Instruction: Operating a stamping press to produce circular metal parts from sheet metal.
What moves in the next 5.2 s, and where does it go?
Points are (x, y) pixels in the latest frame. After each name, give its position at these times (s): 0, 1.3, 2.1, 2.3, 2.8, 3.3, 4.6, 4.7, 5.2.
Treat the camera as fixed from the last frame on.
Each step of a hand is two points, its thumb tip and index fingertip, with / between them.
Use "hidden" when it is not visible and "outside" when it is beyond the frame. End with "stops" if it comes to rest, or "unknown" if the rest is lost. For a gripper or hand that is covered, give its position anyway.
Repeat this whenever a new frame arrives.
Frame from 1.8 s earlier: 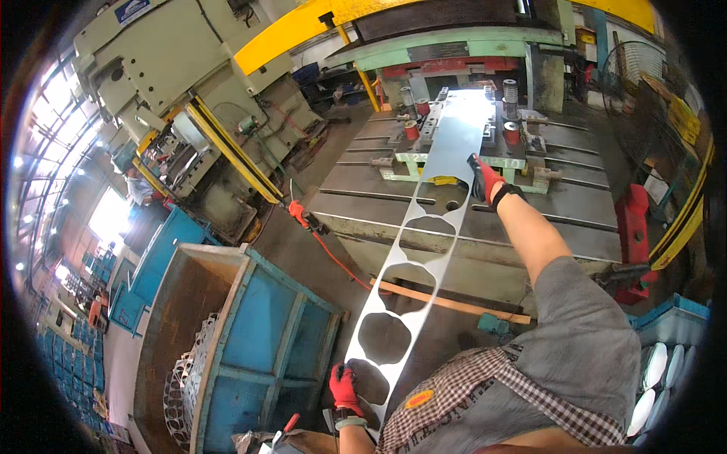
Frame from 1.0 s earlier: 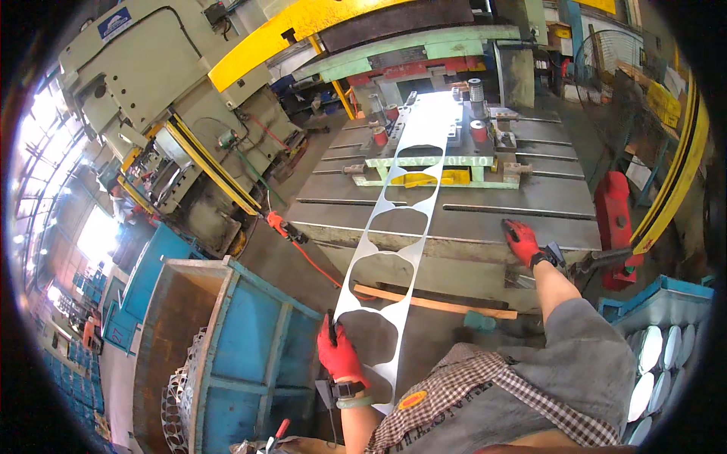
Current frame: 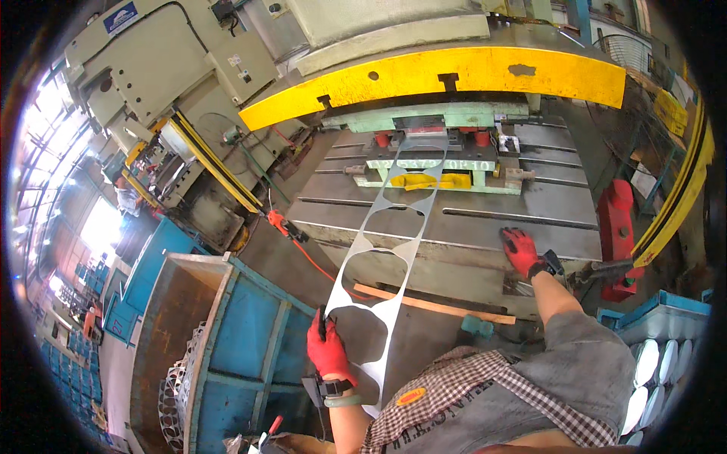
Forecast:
perforated metal strip: (389, 244) (398, 239) (391, 239) (390, 243) (319, 248) (153, 311) (160, 440) (160, 440) hidden
left hand: (330, 323)/(320, 311) (358, 285)/(349, 275) (356, 272)/(350, 262) (355, 270)/(346, 259) (284, 236)/(279, 211) (115, 326)/(110, 301) outside outside outside
right hand: (505, 247)/(506, 232) (507, 249)/(509, 232) (505, 250)/(506, 233) (506, 249)/(507, 233) (508, 248)/(508, 231) (518, 230)/(519, 218) (292, 402)/(295, 405) (296, 417)/(301, 419) (277, 415)/(277, 416)

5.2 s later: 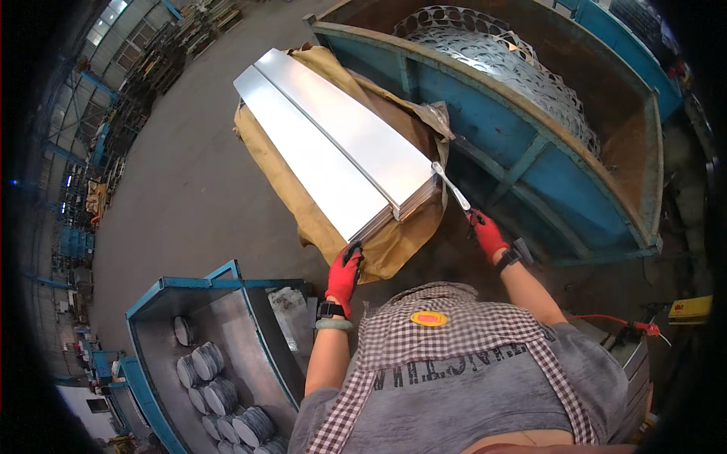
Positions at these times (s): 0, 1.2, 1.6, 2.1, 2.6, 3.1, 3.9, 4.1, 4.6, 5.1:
long sheet metal strip: (350, 123) (345, 111) (382, 182) (449, 277) outside outside outside outside outside (516, 444)
red-handled lifting tool: (458, 195) (437, 199) (437, 211) (438, 235) stops
left hand: (357, 253)/(357, 246) (409, 176)/(400, 158) (487, 309)/(505, 302) (346, 230)/(340, 202) (379, 348)/(395, 317) (405, 410)/(429, 393) (399, 361)/(420, 340) (398, 354)/(419, 330) (393, 342)/(411, 316) (389, 328)/(407, 301)
right hand: (470, 216)/(468, 211) (440, 221)/(445, 207) (446, 262)/(452, 239) (503, 396)/(504, 372) outside outside outside outside outside (504, 436)/(513, 424)

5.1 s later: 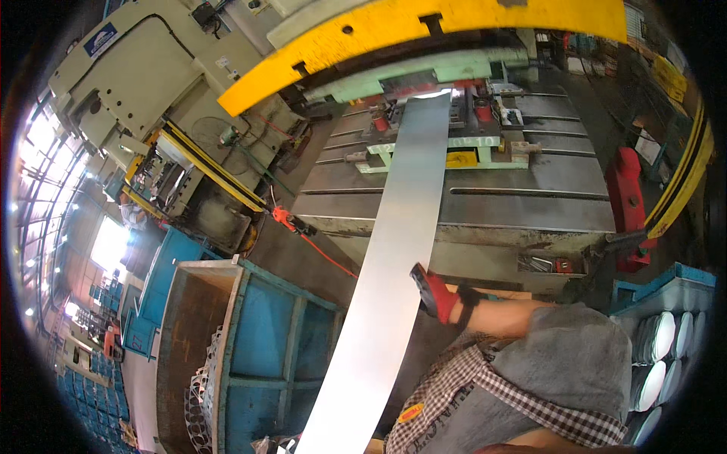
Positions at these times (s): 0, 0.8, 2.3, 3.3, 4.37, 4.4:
long sheet metal strip: (389, 272) (390, 255) (398, 245) (403, 217) (407, 202) (409, 199)
left hand: outside/(315, 453) (334, 453)/(317, 449) (350, 431)/(331, 425) (353, 416)/(320, 410) (381, 365)/(360, 353) (385, 359)/(362, 347)
right hand: (413, 272)/(404, 273) (429, 207)/(412, 215) (421, 253)/(413, 253) (509, 212)/(509, 194) unknown

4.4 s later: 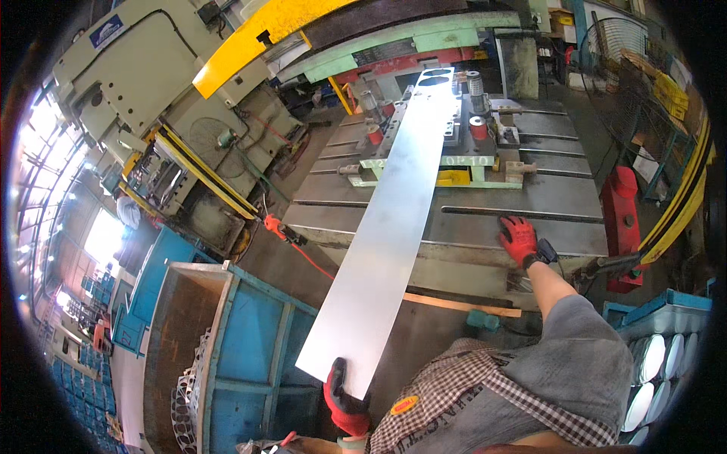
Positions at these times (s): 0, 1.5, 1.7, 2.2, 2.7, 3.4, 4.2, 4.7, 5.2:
long sheet metal strip: (393, 219) (409, 179) (408, 186) (406, 186) (421, 145) (408, 168) (421, 131) (413, 157) (419, 119)
left hand: (364, 378)/(341, 364) (359, 295)/(374, 293) (363, 310)/(370, 299) (364, 302)/(375, 296) (391, 257)/(388, 254) (381, 246)/(391, 240) (411, 208)/(413, 201) (402, 202)/(409, 199) (405, 187)/(414, 188)

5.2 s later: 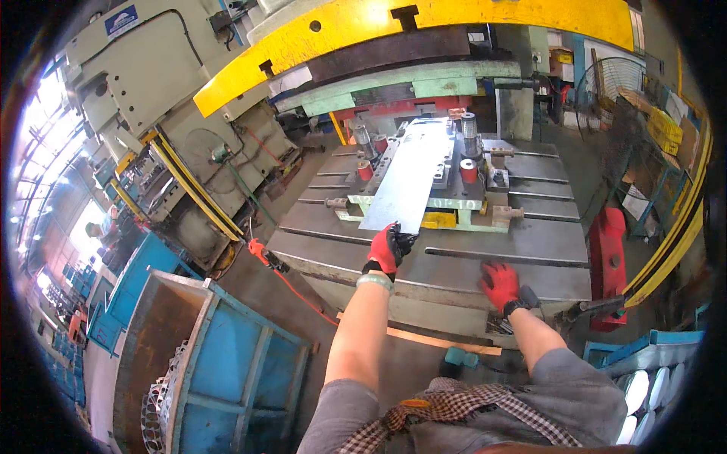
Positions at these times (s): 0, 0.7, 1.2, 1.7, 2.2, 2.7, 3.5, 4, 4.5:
long sheet metal strip: (416, 159) (411, 186) (394, 166) (213, 312) outside (314, 422) (355, 299) (380, 287) (383, 277)
left hand: (395, 225)/(404, 227) (405, 206)/(413, 207) (365, 227)/(362, 224) outside unknown
right hand: (481, 284)/(486, 266) (485, 285)/(490, 266) (487, 284)/(491, 266) (495, 273)/(494, 258) (353, 298)/(335, 289) (343, 357)/(334, 355) (418, 245)/(393, 260) (421, 210)/(418, 224) (458, 244)/(463, 232)

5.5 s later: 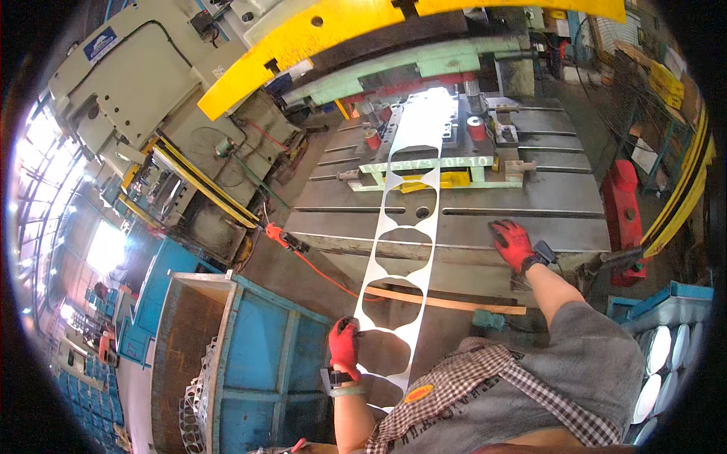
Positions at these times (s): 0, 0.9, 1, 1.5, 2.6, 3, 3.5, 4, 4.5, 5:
long sheet metal strip: (404, 244) (420, 229) (415, 230) (413, 233) (404, 245) (401, 245) (399, 247) (392, 261) (378, 245) (271, 241)
left hand: (354, 323)/(357, 322) (385, 314)/(385, 311) (386, 315)/(386, 312) (374, 300)/(376, 295) (364, 276)/(364, 278) (362, 276)/(363, 275) (361, 277)/(359, 276) (356, 270)/(356, 274) (338, 246)/(341, 243) (199, 299)/(194, 284)

